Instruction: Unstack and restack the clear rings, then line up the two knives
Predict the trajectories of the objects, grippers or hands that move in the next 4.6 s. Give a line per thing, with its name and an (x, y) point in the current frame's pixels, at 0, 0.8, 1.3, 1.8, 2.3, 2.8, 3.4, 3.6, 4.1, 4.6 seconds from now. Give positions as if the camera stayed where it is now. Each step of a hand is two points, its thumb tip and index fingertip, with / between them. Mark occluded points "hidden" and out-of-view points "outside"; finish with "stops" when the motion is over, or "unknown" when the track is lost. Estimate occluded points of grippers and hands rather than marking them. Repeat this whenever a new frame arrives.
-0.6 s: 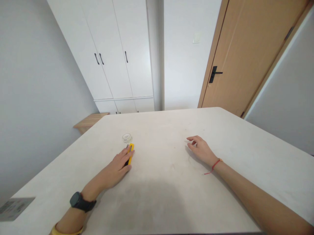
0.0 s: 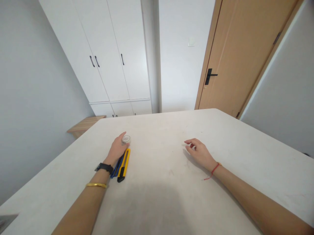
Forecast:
clear ring: (127, 138) (138, 141) stops
left hand: (128, 143)/(126, 133) (121, 141)/(122, 142) (118, 142)/(120, 145) (120, 143)/(121, 147) (123, 144)/(123, 151) (123, 144)/(124, 148) stops
right hand: (187, 146)/(184, 144) (191, 139)/(190, 140) (195, 137)/(194, 140) (197, 136)/(196, 141) (196, 135)/(197, 143) stops

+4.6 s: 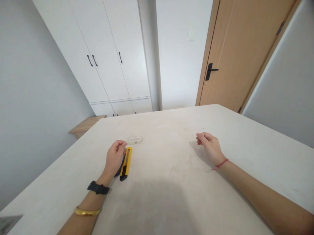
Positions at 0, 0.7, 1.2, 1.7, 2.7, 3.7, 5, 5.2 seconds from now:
yellow utility knife: (126, 163) (126, 163) (126, 163) (126, 163) (128, 158) (155, 153) (148, 160) (148, 160)
blue utility knife: (121, 164) (121, 164) (121, 164) (121, 164) (124, 154) (155, 149) (149, 152) (149, 152)
clear ring: (132, 140) (132, 140) (132, 140) (144, 144) (173, 155) (174, 157) stops
clear ring: (139, 139) (139, 139) (138, 139) (150, 144) (180, 156) stops
left hand: (126, 143)/(126, 145) (125, 142)/(126, 145) (120, 141)/(121, 143) (121, 141)/(122, 143) (132, 156)/(124, 153) (158, 162)/(161, 154) (135, 145)/(135, 150) (136, 146)/(137, 150)
right hand: (196, 132)/(197, 141) (194, 134)/(196, 142) (137, 143)/(134, 136) (138, 143)/(138, 140) (174, 163)/(170, 148) (181, 164)/(175, 144) (181, 153)/(178, 148) (175, 166)/(172, 150)

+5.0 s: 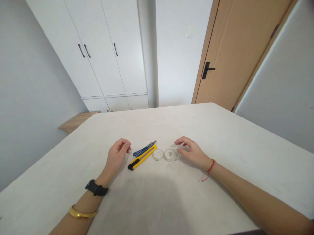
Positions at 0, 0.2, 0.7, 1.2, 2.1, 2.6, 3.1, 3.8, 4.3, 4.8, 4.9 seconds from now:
clear ring: (170, 154) (170, 154) (177, 140) stops
clear ring: (176, 154) (176, 154) (176, 154) (176, 154) (176, 154) (176, 154) (176, 154) (175, 154) (181, 138) stops
right hand: (176, 149)/(174, 145) (170, 163)/(168, 147) (176, 146)/(175, 138) (179, 143)/(177, 136) (181, 144)/(176, 137) (181, 145)/(177, 137) (179, 158)/(174, 146) (177, 161)/(172, 150) (181, 141)/(179, 134) stops

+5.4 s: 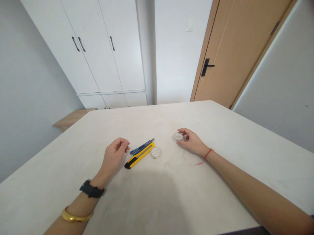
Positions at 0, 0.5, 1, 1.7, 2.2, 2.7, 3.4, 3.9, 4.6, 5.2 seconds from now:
clear ring: (156, 153) (156, 153) (156, 153) (156, 153) (156, 152) (157, 149) (179, 134) stops
right hand: (179, 141)/(178, 132) (178, 142)/(178, 132) (178, 141)/(177, 134) (178, 141)/(178, 129) (158, 160)/(156, 147) (160, 155)/(158, 145) (181, 139)/(179, 131) stops

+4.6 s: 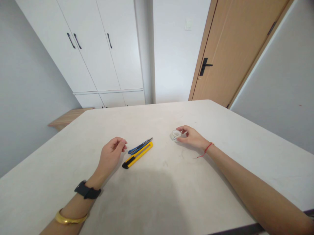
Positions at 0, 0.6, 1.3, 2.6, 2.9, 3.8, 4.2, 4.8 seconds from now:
yellow utility knife: (137, 155) (137, 155) (137, 155) (137, 155) (137, 155) (183, 164) (192, 162) (192, 162)
blue utility knife: (140, 146) (140, 146) (140, 146) (140, 146) (140, 146) (142, 146) (142, 148) (167, 168)
left hand: (125, 141)/(126, 144) (125, 141)/(126, 145) (125, 141)/(126, 145) (125, 141)/(126, 145) (125, 139)/(125, 143) (131, 153)/(141, 147) (135, 156)/(144, 151) (162, 185)/(175, 172)
right hand: (178, 139)/(177, 130) (178, 139)/(176, 131) (178, 140)/(176, 132) (178, 136)/(178, 128) (152, 177)/(146, 158) (186, 188)/(178, 180) (199, 183)/(190, 176) (199, 185)/(188, 170)

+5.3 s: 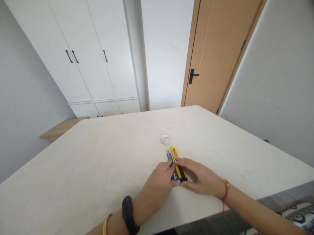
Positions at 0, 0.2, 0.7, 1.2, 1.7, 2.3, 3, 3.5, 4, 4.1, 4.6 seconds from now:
clear ring: (165, 142) (165, 142) (165, 142) (165, 142) (165, 142) (165, 142) (165, 141) (168, 139) (173, 128) stops
clear ring: (165, 140) (165, 140) (165, 140) (165, 140) (165, 140) (165, 140) (166, 139) (169, 137) (174, 127) stops
clear ring: (165, 138) (165, 138) (165, 138) (165, 138) (165, 138) (165, 138) (166, 138) (170, 135) (174, 125) stops
left hand: (178, 180)/(178, 169) (178, 182)/(177, 169) (180, 185)/(178, 170) (180, 185)/(178, 170) (180, 187)/(179, 171) (179, 184)/(177, 167) (120, 144)/(122, 144) (121, 147)/(123, 148) (123, 148)/(124, 149) stops
right hand: (182, 185)/(174, 163) (182, 185)/(174, 163) (182, 185)/(174, 165) (182, 184)/(174, 165) (182, 184)/(174, 164) (183, 183)/(175, 162) (165, 145)/(166, 133) (169, 143)/(168, 136) (173, 130)/(175, 124) stops

